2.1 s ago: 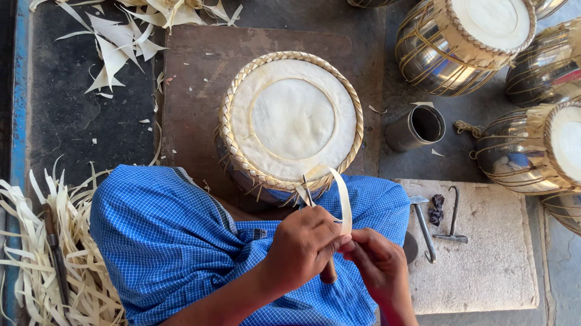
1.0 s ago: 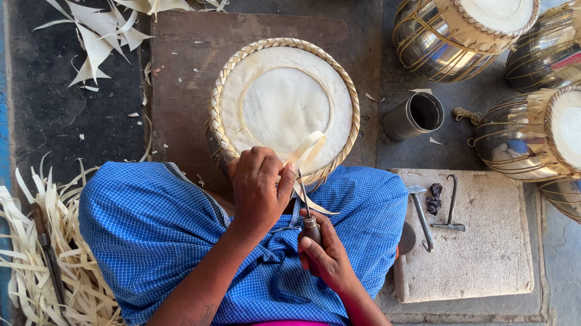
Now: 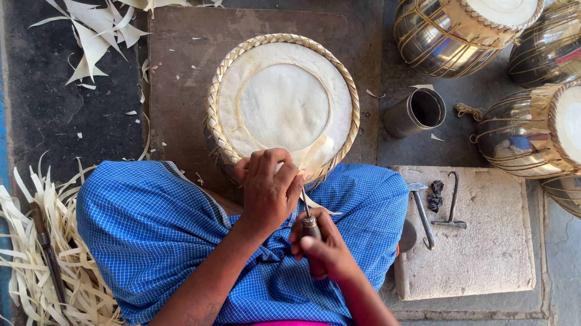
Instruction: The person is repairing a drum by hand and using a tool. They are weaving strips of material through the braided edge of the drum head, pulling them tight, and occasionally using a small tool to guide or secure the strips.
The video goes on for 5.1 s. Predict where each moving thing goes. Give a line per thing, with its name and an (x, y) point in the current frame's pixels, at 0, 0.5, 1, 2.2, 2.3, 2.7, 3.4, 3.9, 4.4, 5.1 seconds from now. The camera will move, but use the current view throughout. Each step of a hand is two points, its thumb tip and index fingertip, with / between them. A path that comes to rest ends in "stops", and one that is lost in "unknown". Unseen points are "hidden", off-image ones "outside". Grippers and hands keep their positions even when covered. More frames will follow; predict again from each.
metal drum with cream skin head and braided rim: (282, 112) (285, 110) (284, 113) (289, 107) (282, 98) (266, 126) (253, 124) (255, 125) (258, 122) (255, 126)
awl with dark wooden handle: (310, 231) (338, 282) (329, 300) (329, 300) (332, 284) (344, 229) (295, 148) (300, 150) (283, 129) (290, 198)
cream rawhide strip: (316, 152) (308, 174) (345, 215) (327, 225) (318, 186) outside (304, 34) stops
cream rawhide strip: (318, 206) (318, 206) (318, 206) (318, 206) (318, 206) (283, 11) (283, 120) stops
left hand: (304, 172)/(294, 169) (297, 182)/(291, 169) (292, 172)/(286, 154) (281, 172)/(291, 161) (278, 151)/(286, 140) (271, 81)/(251, 88) (279, 99)/(263, 95) (296, 120)/(262, 97) (293, 109)/(271, 99) (294, 165)/(284, 157)
right hand: (305, 234)/(296, 211) (340, 298)/(337, 280) (377, 239)/(378, 252) (348, 278)/(351, 285) (333, 286)/(335, 287) (349, 244)/(344, 224) (317, 179)/(328, 146) (313, 173)/(323, 143) (300, 162)/(304, 130) (285, 214)/(298, 194)

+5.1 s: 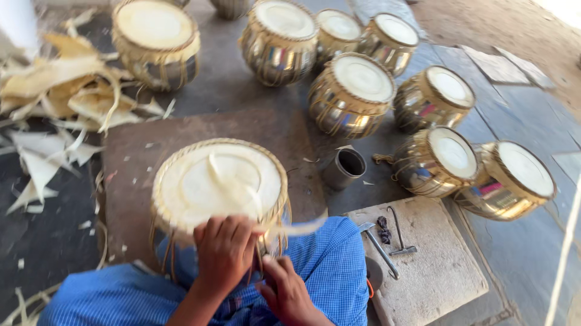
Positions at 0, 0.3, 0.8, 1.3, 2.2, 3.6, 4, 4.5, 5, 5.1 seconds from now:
metal drum with cream skin head and braided rim: (221, 204) (234, 212) (234, 209) (236, 204) (235, 206) (228, 188) (239, 198) (235, 190) (228, 190) (225, 188)
awl with dark wooden handle: (263, 263) (275, 279) (275, 279) (275, 279) (275, 279) (298, 279) outside outside outside outside
cream rawhide strip: (295, 228) (301, 267) (277, 259) (260, 236) (258, 239) (249, 165) (285, 232) (282, 209) (243, 193) (243, 193)
left hand: (260, 229)/(251, 224) (259, 258)/(262, 249) (255, 249)/(247, 247) (265, 255)/(260, 247) (274, 252)/(269, 245) (258, 190)/(255, 183) (276, 247)/(273, 238) (267, 226)/(268, 218) (259, 207)/(244, 186) (252, 198)/(238, 182)
right hand: (261, 283)/(269, 259) (293, 249)/(278, 258) (291, 279)/(275, 271) (279, 265)/(263, 243) (280, 248)/(279, 240) (298, 295)/(291, 283) (293, 261)/(297, 253) (292, 236)/(300, 237) outside outside

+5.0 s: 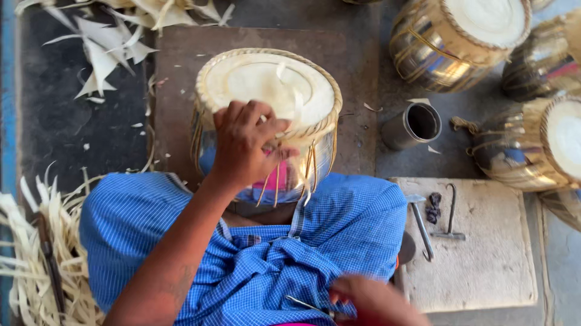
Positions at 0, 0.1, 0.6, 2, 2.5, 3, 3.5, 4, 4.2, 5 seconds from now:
metal drum with cream skin head and braided rim: (267, 124) (265, 122) (252, 115) (245, 115) (252, 116) (253, 111) (256, 110) (257, 109) (256, 109) (255, 133)
awl with dark wooden handle: (331, 314) (323, 310) hidden (326, 270) (347, 230) (311, 169) (325, 163) (325, 155) (309, 170) (302, 217)
left hand: (297, 152)/(286, 124) (292, 140)/(280, 118) (275, 111)/(261, 91) (264, 112)/(247, 100) (279, 115)/(266, 95) (288, 126)/(266, 98) (293, 134)/(269, 106) (289, 137)/(266, 112) (291, 131)/(267, 108) (291, 177)/(287, 162)
right hand: (336, 303)/(332, 291) (333, 311)/(328, 296) (323, 298)/(316, 291) (320, 269)/(319, 253) (346, 229)/(338, 203) (307, 189)/(316, 158) (324, 187)/(325, 155) (323, 177)/(323, 147) (312, 187)/(311, 162) (298, 222)/(310, 196)

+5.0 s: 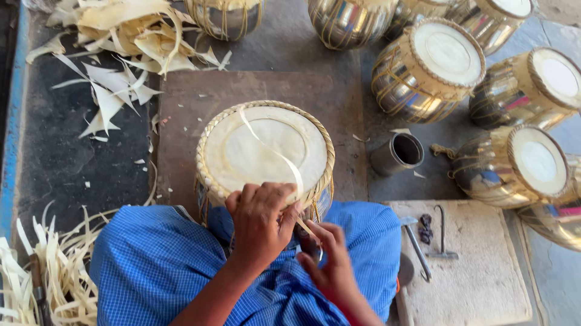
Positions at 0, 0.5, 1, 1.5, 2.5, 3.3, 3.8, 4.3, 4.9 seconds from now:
metal drum with cream skin head and braided rim: (265, 165) (270, 180) (274, 179) (276, 177) (278, 173) (279, 173) (279, 169) (276, 159) (262, 148)
awl with dark wooden handle: (309, 243) (309, 256) (309, 256) (309, 256) (309, 256) (309, 256) (309, 256) (304, 223) (323, 267)
cream rawhide strip: (277, 154) (308, 264) (309, 261) (329, 224) (336, 235) (298, 206) (291, 220) (285, 162) (271, 118)
left hand: (298, 204)/(294, 190) (288, 227)/(293, 217) (288, 235)/(296, 221) (296, 216)/(288, 215) (318, 255)/(317, 243) (303, 232)/(297, 227) (304, 232)/(299, 227) (298, 176)/(294, 173) (280, 141)/(279, 136)
right hand: (303, 249)/(314, 222) (311, 245)/(302, 228) (308, 249)/(295, 250) (344, 248)/(341, 246) (333, 260)/(344, 241) (315, 235)/(315, 221) (309, 230)/(314, 223) (294, 241)/(304, 211) (314, 276)/(307, 254)

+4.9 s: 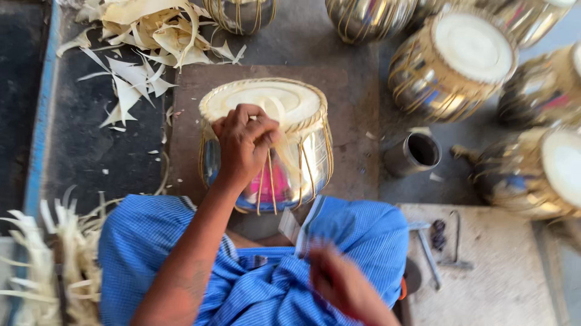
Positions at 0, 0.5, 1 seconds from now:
metal drum with cream skin head and braided rim: (265, 143) (279, 165) (280, 165)
awl with dark wooden handle: (320, 267) (332, 321) (332, 321)
cream rawhide strip: (275, 113) (318, 216) (325, 244)
left hand: (283, 137)/(281, 131) (302, 228)/(314, 217) (307, 231)/(304, 227)
right hand: (313, 275)/(307, 252) (316, 238)/(325, 235) (332, 245)/(333, 235)

